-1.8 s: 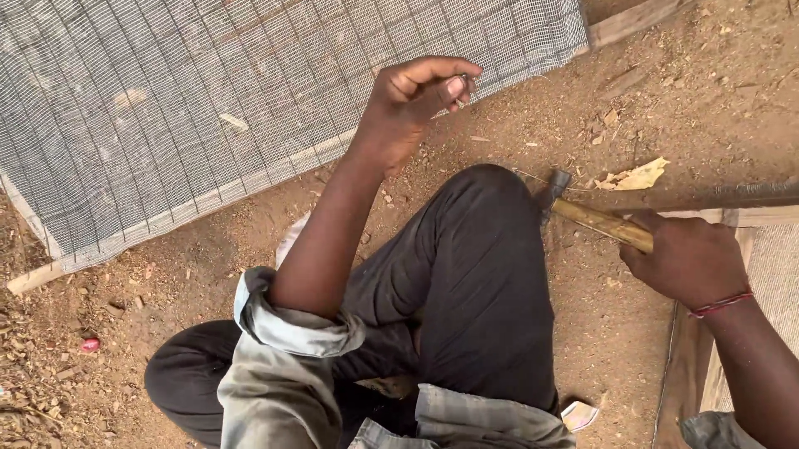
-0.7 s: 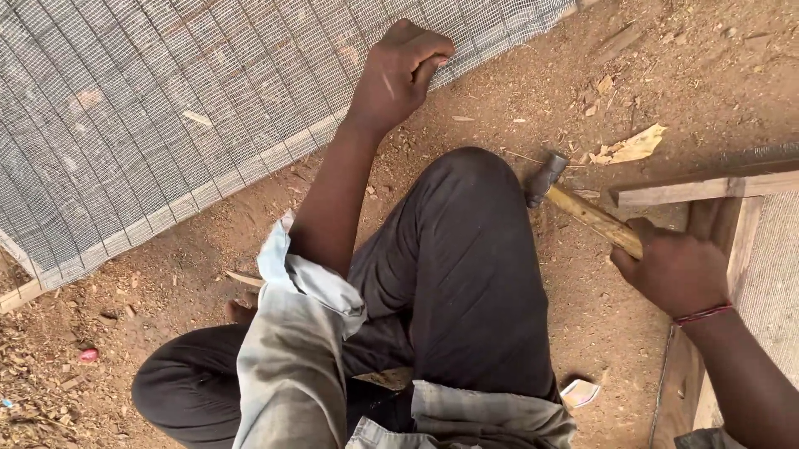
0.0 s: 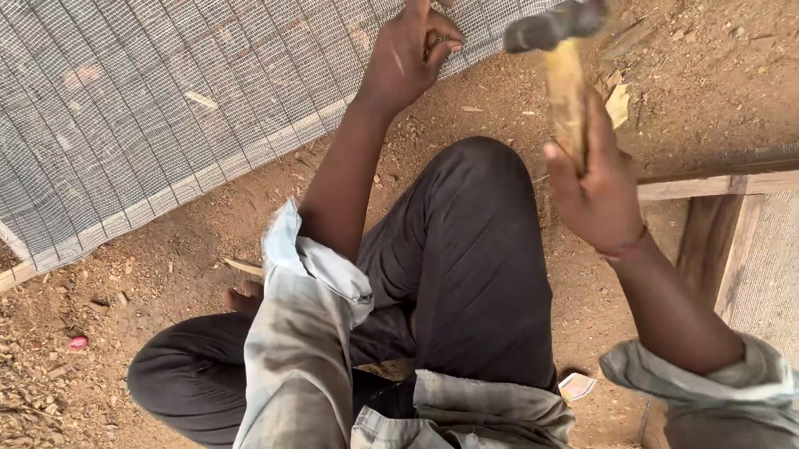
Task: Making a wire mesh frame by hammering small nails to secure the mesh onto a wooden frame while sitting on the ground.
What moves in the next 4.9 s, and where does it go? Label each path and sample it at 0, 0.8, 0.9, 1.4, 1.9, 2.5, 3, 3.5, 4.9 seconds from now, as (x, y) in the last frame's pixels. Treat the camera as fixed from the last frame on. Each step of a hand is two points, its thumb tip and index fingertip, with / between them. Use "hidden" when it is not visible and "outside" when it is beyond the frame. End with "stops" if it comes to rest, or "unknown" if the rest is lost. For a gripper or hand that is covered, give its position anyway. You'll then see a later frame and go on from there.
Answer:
ball-peen hammer with wooden handle: (566, 81) (506, 74) (528, 61) (523, 51) (524, 44) (575, 58) (635, 63) (636, 71) (518, 80)
left hand: (453, 34)/outside (448, 45)/(436, 14) (449, 47)/(438, 10) (430, 43)/(419, 42) (425, 45)/(414, 48) (428, 41)/(421, 45) (429, 37)/(422, 47) (429, 52)/(422, 63) unknown
right hand: (554, 148)/(576, 98) (510, 133)/(530, 69) (525, 127)/(553, 62) (527, 105)/(552, 43) (526, 102)/(556, 44) (546, 93)/(576, 41) (577, 78)/(580, 34) (581, 95)/(585, 54) (506, 118)/(511, 58)

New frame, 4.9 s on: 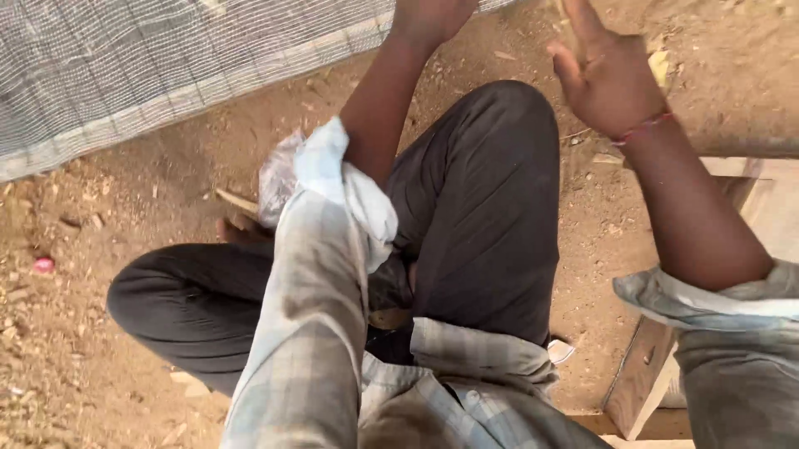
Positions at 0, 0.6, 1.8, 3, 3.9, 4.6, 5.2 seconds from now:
ball-peen hammer with wooden handle: (566, 19) (591, 28) (583, 16) (573, 24) (509, 90) (497, 79) (418, 79)
small metal nail: hidden hidden hidden (365, 55) (346, 58) hidden hidden
right hand: (546, 63)/outside (577, 62)/outside (566, 63)/outside (555, 78)/outside (457, 151)/(506, 87) (419, 151)/(462, 78) (431, 128)/(469, 56)

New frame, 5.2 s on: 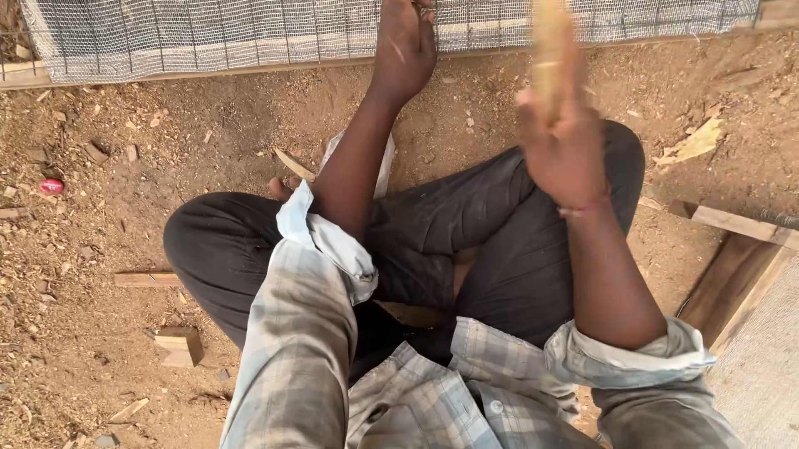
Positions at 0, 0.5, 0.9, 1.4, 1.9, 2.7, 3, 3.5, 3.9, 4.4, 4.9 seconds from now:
ball-peen hammer with wooden handle: (549, 44) (523, 58) (642, 53) (724, 65) (657, 47) (527, 78) (493, 169) (528, 129) (543, 123) (565, 125) (542, 137)
wooden frame covered with wire mesh: (362, 25) (362, 25) (362, 25) (362, 25) (362, 25) (362, 25) (362, 25) outside outside (355, 5) (363, 13)
left hand: (425, 13)/(425, 7) (422, 5)/(415, 11) (415, 8)/(407, 16) (411, 8)/(408, 6) outside (242, 2)/outside (147, 10)/(39, 8) (70, 15)/(8, 24) (120, 47)/(76, 67) (190, 103)/(130, 108) (364, 195)/(363, 190)
right hand: (543, 94)/(606, 35) (545, 81)/(582, 30) (571, 91)/(657, 52) (601, 99)/(726, 50) (586, 118)/(683, 47) (505, 136)/(540, 88) (479, 195)/(484, 192) (502, 149)/(511, 142) (504, 148)/(523, 133) (527, 145)/(540, 137) (512, 155)/(525, 147)

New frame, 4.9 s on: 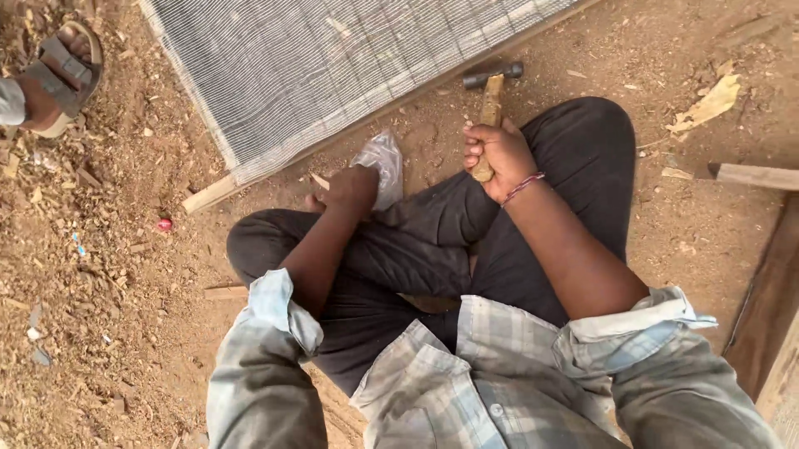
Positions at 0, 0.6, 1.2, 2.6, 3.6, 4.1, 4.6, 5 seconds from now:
ball-peen hammer with wooden handle: (491, 110) (490, 111) (486, 104) outside (560, 11) (519, 62) (518, 67) (462, 66)
left hand: (366, 193)/(366, 189) (367, 189)/(368, 186) (448, 37)/(449, 38) (404, 55)/(387, 7) (390, 47)/(374, 15) (382, 48)/(359, 14) (385, 42)/(359, 9) (373, 84)/(377, 89)
right hand: (468, 129)/(481, 122) (466, 131)/(482, 123) (463, 130)/(480, 117) (507, 78)/(592, 4) (499, 90)/(561, 41) (486, 116)/(541, 65) (487, 109)/(541, 51) (463, 115)/(480, 52)

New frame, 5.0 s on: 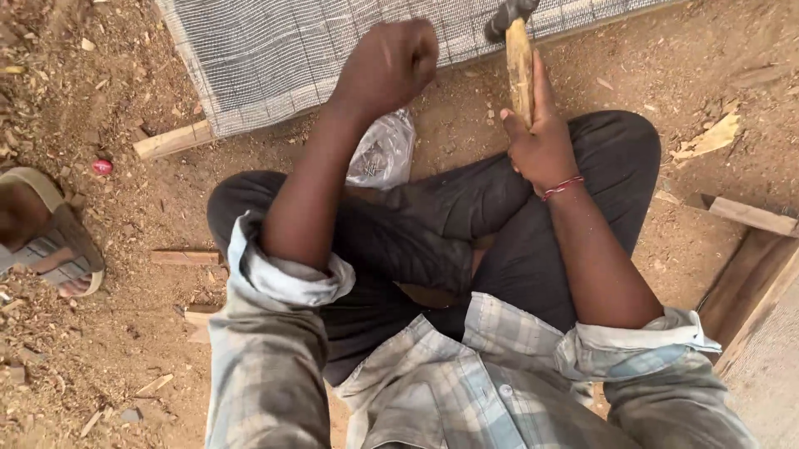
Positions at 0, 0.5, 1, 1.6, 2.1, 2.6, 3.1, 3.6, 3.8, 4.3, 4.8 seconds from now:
ball-peen hammer with wooden handle: (519, 65) (524, 72) (519, 70) (525, 65) (523, 72) (432, 66) (438, 59) (561, 34) (412, 102) (441, 81) (421, 101)
left hand: (417, 59)/(418, 65) (388, 163)/(390, 162) (409, 117)/(415, 123) (380, 58)/(385, 67) (376, 65)/(385, 71) (375, 69)/(363, 38) (379, 72)/(366, 48) (362, 63)/(345, 34) (358, 58)/(342, 38) (345, 61)/(328, 39) (335, 50)/(310, 34)
right hand: (506, 117)/(541, 54) (513, 120)/(547, 55) (506, 117)/(539, 52) (510, 117)/(546, 51) (509, 121)/(544, 54) (433, 120)/(456, 49) (428, 121)/(451, 57) (479, 106)/(554, 46) (420, 140)/(429, 82) (450, 139)/(491, 85) (441, 119)/(472, 75)

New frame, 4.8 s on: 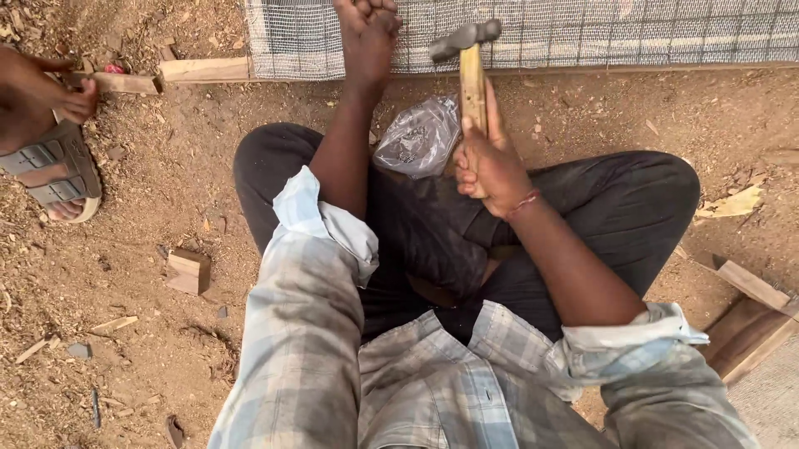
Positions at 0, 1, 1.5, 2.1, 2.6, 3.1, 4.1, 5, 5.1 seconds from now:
ball-peen hammer with wooden handle: (472, 87) (448, 80) (443, 57) (454, 61) (455, 57) (447, 59) (431, 60) (343, 39) (351, 73)
small metal nail: hidden hidden hidden hidden hidden (333, 47) (335, 52) (323, 66) hidden
left hand: (386, 15)/outside (388, 26)/(388, 13) (400, 139)/(402, 135) (394, 146)/(394, 141) (384, 102)/(391, 96) (322, 37)/(329, 36) (337, 49)/(334, 45) (323, 62)/(281, 31) (314, 61)/(260, 35)
right hand: (491, 110)/(528, 73) (451, 121)/(467, 66) (445, 94)/(458, 45) (455, 98)/(468, 46) (456, 96)/(471, 44) (449, 100)/(465, 47) (433, 100)/(445, 45) (359, 81)/(363, 19) (367, 96)/(361, 36)

